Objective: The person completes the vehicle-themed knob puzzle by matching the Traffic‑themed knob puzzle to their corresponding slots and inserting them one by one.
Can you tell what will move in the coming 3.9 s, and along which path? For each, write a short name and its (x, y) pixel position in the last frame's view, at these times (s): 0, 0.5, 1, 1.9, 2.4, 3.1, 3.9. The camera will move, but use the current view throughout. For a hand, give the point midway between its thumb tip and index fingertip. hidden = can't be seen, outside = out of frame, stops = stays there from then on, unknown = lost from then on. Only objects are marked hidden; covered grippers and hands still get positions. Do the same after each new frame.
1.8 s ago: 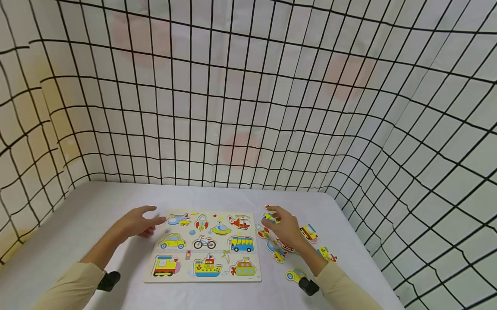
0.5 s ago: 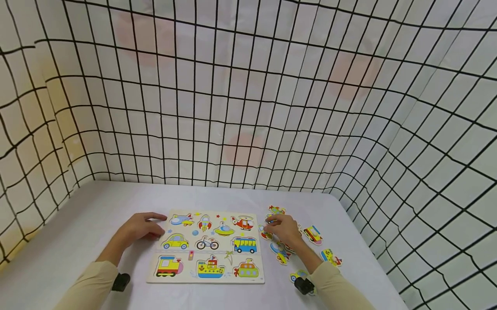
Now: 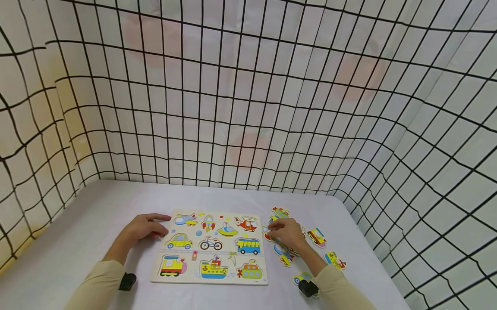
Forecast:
blue and yellow airplane puzzle piece: (283, 254) (283, 254) (283, 254) (283, 254) (283, 254) (282, 255) (277, 245)
right hand: (271, 230) (272, 232) (272, 231) (274, 233) (285, 245) (286, 250) (281, 240)

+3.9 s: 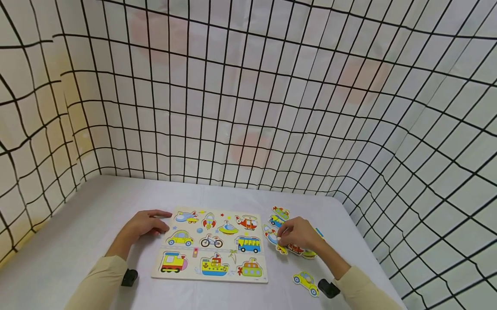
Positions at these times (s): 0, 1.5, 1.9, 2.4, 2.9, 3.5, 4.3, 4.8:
blue and yellow airplane puzzle piece: (277, 244) (208, 207) (194, 216) (186, 218) stops
right hand: (281, 239) (212, 204) (199, 212) (193, 214) stops

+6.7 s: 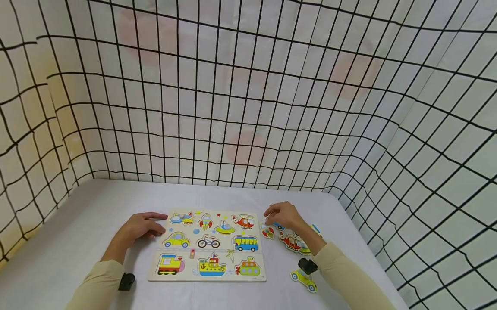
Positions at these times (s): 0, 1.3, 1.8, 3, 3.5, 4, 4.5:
red-finned rocket puzzle piece: (267, 232) (267, 231) (266, 228) (224, 222) (209, 223) stops
right hand: (269, 219) (269, 229) (267, 225) (227, 218) (214, 218) (209, 220) (208, 220)

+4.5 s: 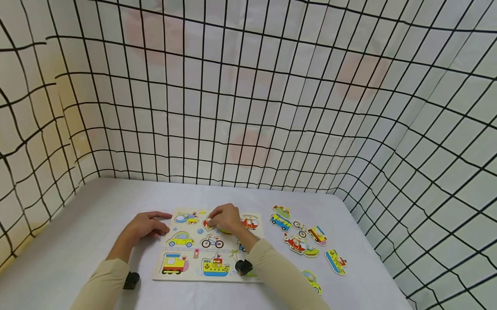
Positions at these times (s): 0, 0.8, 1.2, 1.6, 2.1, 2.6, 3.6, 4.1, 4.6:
right hand: (212, 220) (217, 217) (238, 208) (255, 207) (287, 207) (311, 220) (312, 246) stops

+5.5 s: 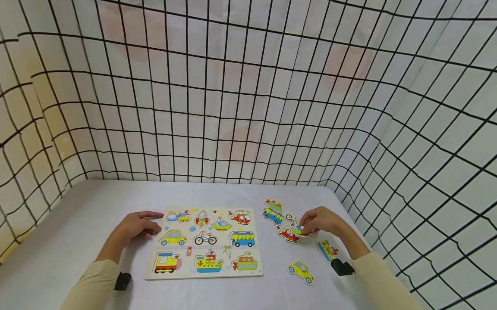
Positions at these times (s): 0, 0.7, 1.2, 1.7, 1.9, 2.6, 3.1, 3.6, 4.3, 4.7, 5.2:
yellow and blue UFO puzzle piece: (301, 231) (260, 223) (236, 224) (222, 224) stops
right hand: (303, 228) (263, 221) (239, 221) (227, 223) (225, 223) (225, 224) (225, 223) (235, 215) (260, 206) (277, 207) (293, 215)

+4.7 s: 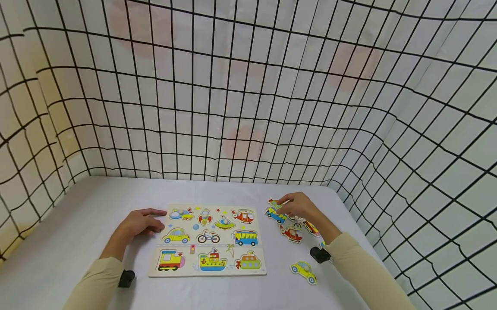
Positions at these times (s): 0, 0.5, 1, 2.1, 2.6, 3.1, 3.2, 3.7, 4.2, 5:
red helicopter puzzle piece: (291, 233) (291, 233) (291, 233) (290, 234) (290, 233) (289, 232) (289, 231) (284, 224) (268, 219) (249, 218)
right hand: (280, 207) (296, 215) (300, 225) (294, 230) (292, 232) (292, 230) (292, 228) (285, 220) (269, 216) (253, 217)

